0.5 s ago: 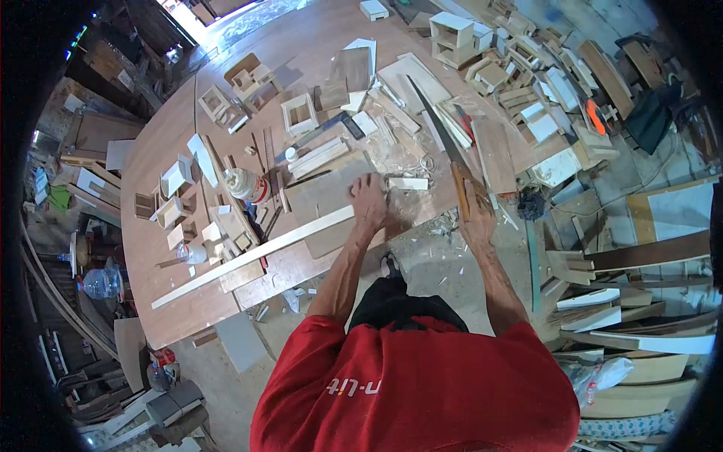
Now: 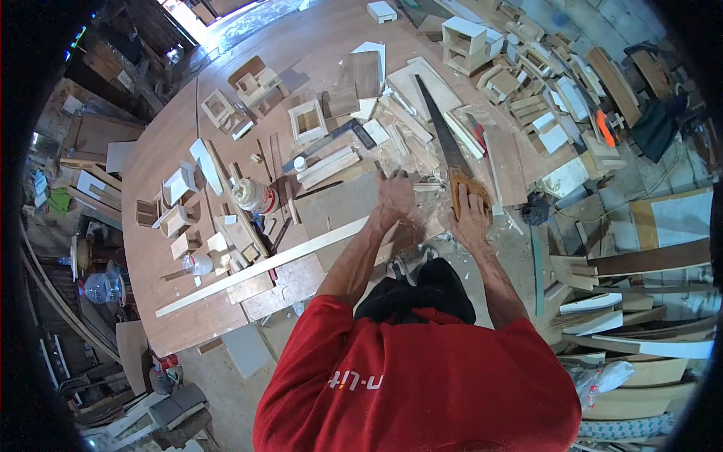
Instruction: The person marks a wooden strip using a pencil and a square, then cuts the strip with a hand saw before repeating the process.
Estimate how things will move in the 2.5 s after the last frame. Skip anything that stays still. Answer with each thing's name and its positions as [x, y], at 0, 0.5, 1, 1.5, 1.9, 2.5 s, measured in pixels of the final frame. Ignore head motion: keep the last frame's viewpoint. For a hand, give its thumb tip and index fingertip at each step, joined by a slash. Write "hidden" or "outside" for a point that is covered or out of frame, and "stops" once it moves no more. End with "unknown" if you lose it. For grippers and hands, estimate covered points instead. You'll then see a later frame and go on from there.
short cut piece of wooden strip: [423, 186] [395, 170] [396, 167] [400, 167] [377, 185] [388, 228]
red utility knife: [477, 132] [477, 132] [477, 132] [477, 132] [477, 132] [501, 130]
left hand: [409, 194]/[412, 179] [398, 177]/[391, 177] [400, 181]/[392, 173] [400, 181]/[397, 173] [372, 198]/[373, 187] [386, 237]/[384, 231]
right hand: [453, 212]/[463, 185] [414, 186]/[409, 173] [478, 180]/[493, 161] [505, 167]/[522, 150] [486, 148]/[490, 139] [495, 152]/[497, 147]

